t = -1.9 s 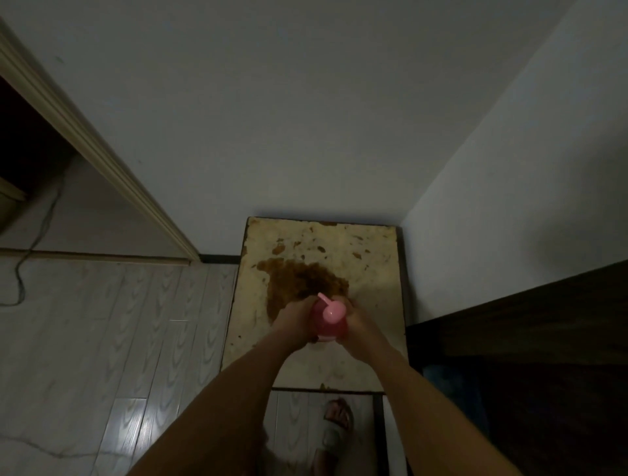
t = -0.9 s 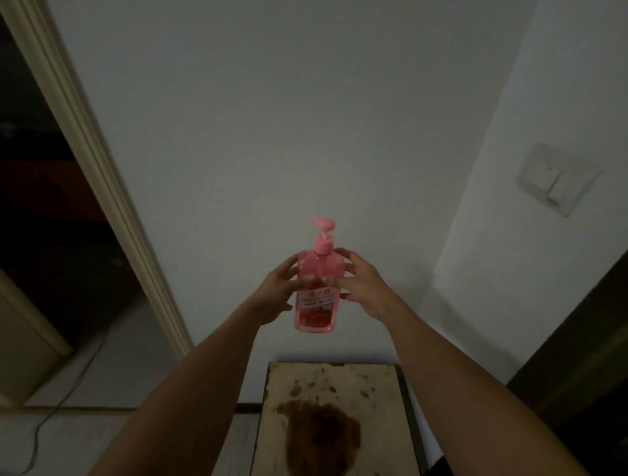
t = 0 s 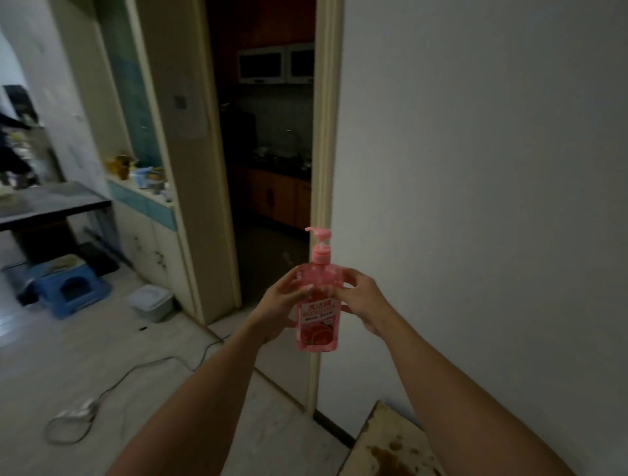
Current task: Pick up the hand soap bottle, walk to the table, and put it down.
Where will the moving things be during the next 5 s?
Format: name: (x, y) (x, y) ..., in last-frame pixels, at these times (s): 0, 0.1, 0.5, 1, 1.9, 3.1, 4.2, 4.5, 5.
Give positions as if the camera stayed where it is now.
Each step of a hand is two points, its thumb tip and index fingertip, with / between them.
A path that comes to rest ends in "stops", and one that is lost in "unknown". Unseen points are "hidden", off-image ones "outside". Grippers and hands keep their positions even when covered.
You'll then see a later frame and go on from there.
pink hand soap pump bottle: (319, 302) (287, 300) (169, 293) (45, 276) outside outside outside outside outside
left hand: (315, 288)/(310, 267) (278, 286)/(274, 265) (144, 271)/(141, 256) (5, 249)/(3, 237) outside outside outside outside outside
right hand: (319, 286)/(326, 269) (281, 283)/(289, 265) (144, 269)/(157, 251) (4, 243)/(28, 228) outside outside outside outside outside

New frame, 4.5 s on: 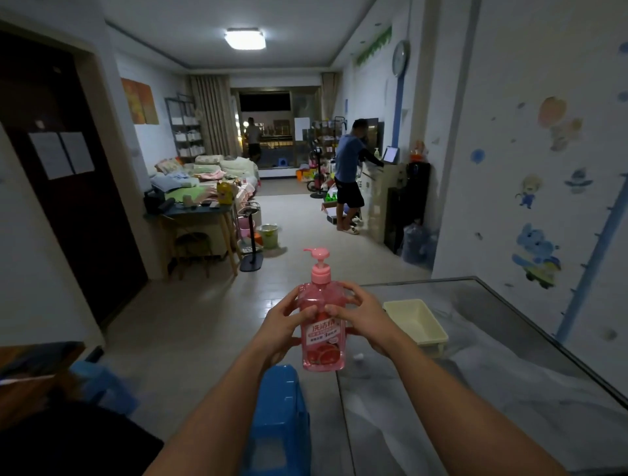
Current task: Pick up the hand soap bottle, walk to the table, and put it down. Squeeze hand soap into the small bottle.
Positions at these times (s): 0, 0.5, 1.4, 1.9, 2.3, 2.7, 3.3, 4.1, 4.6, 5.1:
pink hand soap pump bottle: (322, 324) (327, 261) (391, 327) (398, 360) (391, 372) (390, 372) (395, 375) stops
left hand: (317, 310)/(311, 286) (324, 247)/(322, 234) (374, 307)/(394, 296) (375, 338)/(397, 333) (377, 350)/(394, 345) (372, 345)/(394, 344) (440, 258)/(446, 257) (461, 254)/(470, 254) (454, 270)/(466, 269) (415, 286)/(428, 287)
right hand: (324, 307)/(334, 282) (328, 244)/(336, 231) (378, 308)/(397, 302) (378, 339)/(400, 342) (374, 347)/(393, 351) (374, 353)/(395, 354) (468, 273)/(493, 274) (482, 265)/(505, 271) (466, 279)/(491, 283) (427, 292)/(440, 306)

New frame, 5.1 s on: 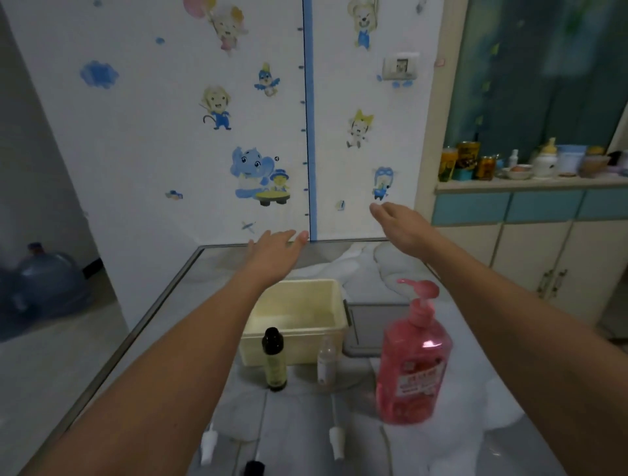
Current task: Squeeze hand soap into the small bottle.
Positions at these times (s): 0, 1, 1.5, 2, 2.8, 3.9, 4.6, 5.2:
small clear bottle: (327, 362) (328, 346) (365, 316) (373, 309) (383, 307) stops
left hand: (305, 232)/(295, 233) (337, 352)/(324, 344) (381, 322)/(374, 288) (391, 316)/(384, 283) (398, 316)/(396, 284) (402, 316)/(402, 289) stops
right hand: (371, 203)/(374, 219) (383, 252)/(385, 282) (406, 279)/(398, 282) (401, 294)/(391, 295) (401, 284)/(390, 293) (401, 284)/(390, 291) (402, 287)/(391, 294) (402, 289)/(393, 296)

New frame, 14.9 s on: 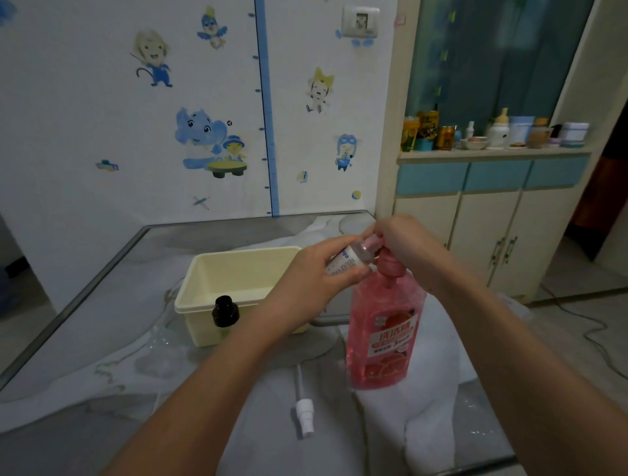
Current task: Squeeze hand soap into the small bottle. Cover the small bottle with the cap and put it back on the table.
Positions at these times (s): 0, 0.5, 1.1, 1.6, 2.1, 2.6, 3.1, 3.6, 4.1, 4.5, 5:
small clear bottle: (351, 257) (351, 253) (350, 254) (352, 250) (354, 250) (353, 257) (346, 252) (308, 256) (276, 272) (273, 275) (269, 279)
white spray cap with tube: (305, 415) (305, 415) (305, 415) (305, 415) (305, 415) (305, 415) (305, 415) (305, 415) (305, 415) (298, 425) (289, 439)
left hand: (369, 268)/(373, 242) (370, 264)/(375, 239) (369, 266)/(374, 242) (372, 261)/(375, 236) (371, 262)/(374, 239) (371, 268)/(373, 242) (364, 263)/(358, 245) (329, 245)/(314, 230) (297, 257)/(280, 241) (289, 261)/(275, 245) (286, 264)/(272, 250)
right hand: (372, 233)/(359, 242) (373, 229)/(361, 238) (372, 228)/(360, 239) (375, 225)/(363, 235) (375, 225)/(365, 238) (374, 233)/(364, 244) (365, 241)/(360, 245) (346, 197)/(340, 206) (327, 390)/(291, 393) (307, 420)/(278, 417) (299, 468)/(281, 422)

